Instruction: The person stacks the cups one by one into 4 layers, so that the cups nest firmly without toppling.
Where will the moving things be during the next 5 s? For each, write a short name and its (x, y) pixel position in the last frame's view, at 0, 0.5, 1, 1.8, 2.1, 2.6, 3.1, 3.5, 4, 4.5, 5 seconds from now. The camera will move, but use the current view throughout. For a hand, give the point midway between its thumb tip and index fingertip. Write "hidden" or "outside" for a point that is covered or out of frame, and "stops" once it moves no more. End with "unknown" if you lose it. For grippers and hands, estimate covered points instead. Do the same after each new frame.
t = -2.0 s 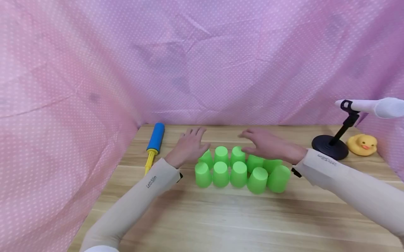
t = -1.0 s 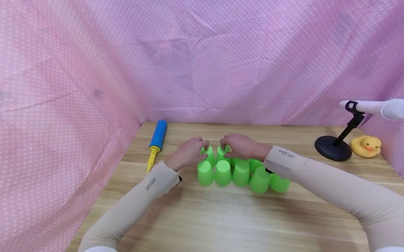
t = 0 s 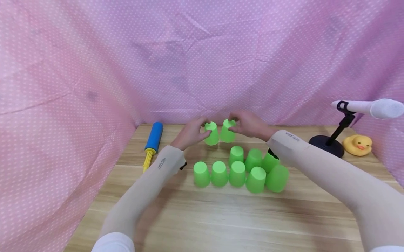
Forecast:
green plastic cup: (236, 155) (236, 155) (236, 155) (236, 155) (236, 155) (236, 155) (236, 155) (237, 153) (236, 154) (236, 151) (241, 137)
green plastic cup: (254, 159) (254, 159) (254, 159) (254, 159) (254, 159) (254, 159) (254, 159) (254, 157) (253, 158) (255, 154) (261, 138)
left hand: (209, 128) (211, 128) (211, 128) (212, 125) (220, 123) (235, 140) (236, 151) (236, 154) (237, 153) (237, 147) (241, 131)
right hand: (228, 126) (228, 128) (226, 129) (230, 126) (234, 121) (243, 129) (253, 149) (258, 155) (255, 157) (257, 150) (264, 135)

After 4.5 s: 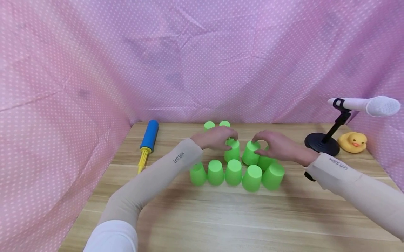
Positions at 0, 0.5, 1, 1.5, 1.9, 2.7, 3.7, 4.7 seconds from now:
green plastic cup: (232, 150) (238, 136) (238, 133) stops
green plastic cup: (251, 153) (258, 137) (257, 135) (254, 136) stops
left hand: (233, 146) (237, 130) (240, 127) (241, 128) (241, 126) (229, 121) (200, 124) (193, 169)
right hand: (254, 149) (260, 133) (259, 130) (255, 131) (256, 128) (256, 128) (265, 129) (271, 155)

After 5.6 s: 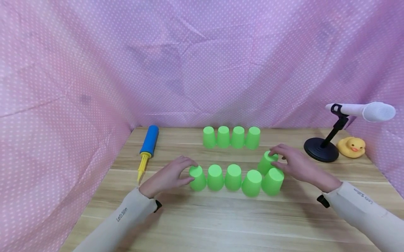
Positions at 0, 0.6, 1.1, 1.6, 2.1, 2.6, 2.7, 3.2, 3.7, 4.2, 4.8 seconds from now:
green plastic cup: (267, 162) (266, 160) (266, 149) (259, 137) (251, 125) (251, 121) stops
green plastic cup: (198, 178) (196, 172) (198, 157) (205, 136) (213, 125) (213, 121) stops
left hand: (194, 175) (192, 169) (195, 153) (202, 131) (211, 119) (212, 114) (212, 114) (213, 114) (209, 113) (209, 123) (212, 161)
right hand: (271, 161) (271, 157) (271, 147) (264, 133) (253, 119) (252, 115) (252, 115) (251, 115) (255, 112) (254, 116) (239, 162)

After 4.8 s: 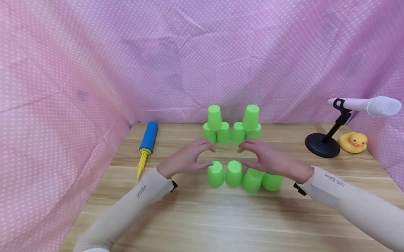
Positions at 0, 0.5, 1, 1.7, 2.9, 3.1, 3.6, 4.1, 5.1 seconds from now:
green plastic cup: (216, 174) (216, 174) (216, 175) (215, 174) (220, 141) (224, 131) (230, 117) stops
green plastic cup: (234, 174) (234, 174) (234, 175) (233, 173) (250, 139) (253, 129) (256, 108) (255, 101) (249, 98)
left hand: (212, 159) (213, 170) (213, 173) (213, 171) (218, 137) (222, 126) (230, 111) (233, 109) (233, 110)
right hand: (240, 159) (235, 171) (235, 173) (234, 171) (253, 132) (256, 122) (260, 100) (259, 93) (249, 89)

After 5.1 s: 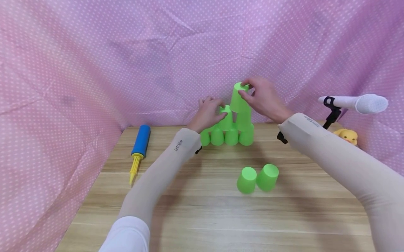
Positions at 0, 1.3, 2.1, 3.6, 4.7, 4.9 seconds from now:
green plastic cup: (247, 180) (247, 180) (247, 180) (236, 171) (210, 124) (209, 114)
green plastic cup: (268, 178) (268, 178) (268, 178) (263, 174) (263, 146) (264, 131)
left hand: (225, 111) (224, 115) (247, 166) (238, 167) (207, 117) (207, 105)
right hand: (240, 89) (249, 97) (261, 147) (267, 170) (266, 141) (268, 127)

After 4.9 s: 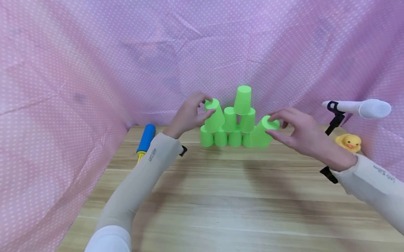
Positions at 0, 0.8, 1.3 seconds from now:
green plastic cup: (214, 114) (219, 101) (221, 101)
green plastic cup: (264, 132) (250, 86) (241, 72)
left hand: (212, 106) (220, 89) (220, 89)
right hand: (270, 128) (254, 79) (240, 59)

